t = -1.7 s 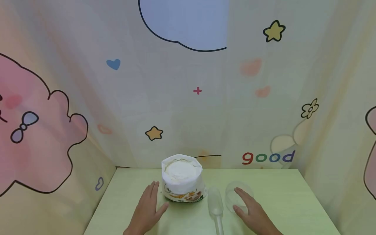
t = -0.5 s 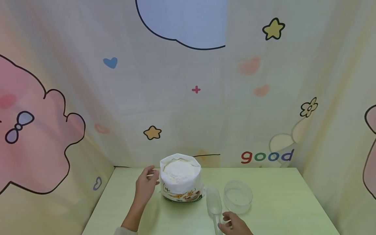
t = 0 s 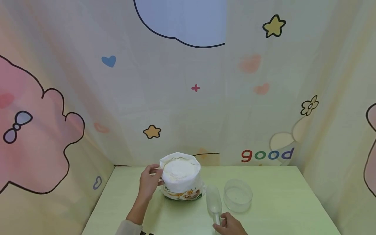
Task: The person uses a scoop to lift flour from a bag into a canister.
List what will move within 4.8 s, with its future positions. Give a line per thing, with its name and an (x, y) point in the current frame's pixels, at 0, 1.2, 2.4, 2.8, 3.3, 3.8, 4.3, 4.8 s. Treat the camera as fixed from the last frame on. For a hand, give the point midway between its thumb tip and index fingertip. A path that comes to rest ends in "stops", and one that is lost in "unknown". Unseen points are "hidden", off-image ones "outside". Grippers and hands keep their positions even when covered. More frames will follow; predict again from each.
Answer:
translucent plastic scoop: (214, 205) (215, 205) (221, 196) (224, 186) (226, 174) (221, 162) (216, 158) (211, 154)
right hand: (216, 214) (217, 219) (227, 210) (232, 197) (237, 182) (236, 166) (232, 156) (228, 152)

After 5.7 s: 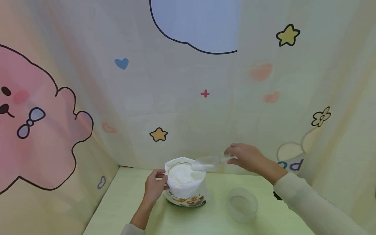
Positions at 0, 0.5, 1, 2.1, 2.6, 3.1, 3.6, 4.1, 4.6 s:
translucent plastic scoop: (210, 164) (210, 166) (208, 167) (201, 171) stops
right hand: (226, 158) (223, 156) (220, 157) (210, 163) (208, 164) (208, 165) (212, 163) (217, 163) (218, 165)

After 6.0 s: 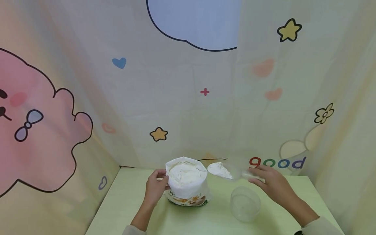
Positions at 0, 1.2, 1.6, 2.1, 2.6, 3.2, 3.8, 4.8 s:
translucent plastic scoop: (230, 172) (262, 195) (262, 197) (258, 196) (255, 195) (254, 194) (254, 192) (261, 196)
right hand: (247, 172) (277, 195) (274, 193) (268, 189) (264, 187) (262, 185) (265, 179) (277, 192)

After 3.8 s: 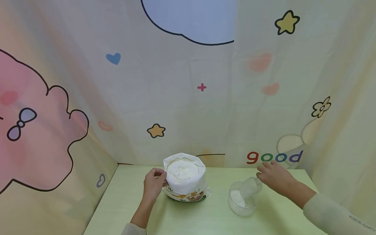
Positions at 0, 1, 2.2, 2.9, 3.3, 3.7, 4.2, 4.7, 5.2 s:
translucent plastic scoop: (252, 187) (259, 190) (246, 176) (221, 162) (213, 159) (208, 161) (205, 165) (202, 164) (198, 167)
right hand: (263, 174) (274, 186) (261, 178) (238, 160) (229, 154) (224, 153) (219, 154) (213, 154) (209, 159)

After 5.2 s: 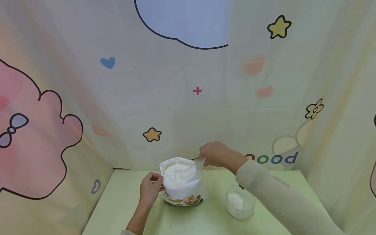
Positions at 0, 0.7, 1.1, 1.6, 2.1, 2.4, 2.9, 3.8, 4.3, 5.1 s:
translucent plastic scoop: (195, 170) (190, 174) (191, 173) (193, 171) (193, 170) (193, 171) (194, 170) (214, 168) (235, 174) (253, 189)
right hand: (205, 162) (197, 168) (199, 168) (204, 163) (209, 165) (209, 167) (209, 166) (231, 167) (252, 176) (267, 185)

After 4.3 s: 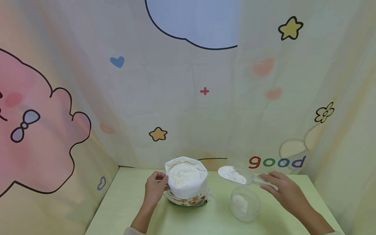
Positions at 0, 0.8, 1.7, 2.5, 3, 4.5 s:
translucent plastic scoop: (241, 176) (259, 192) (258, 193) (257, 192) (259, 187) (261, 196)
right hand: (258, 178) (273, 189) (269, 184) (266, 179) (269, 175) (275, 194)

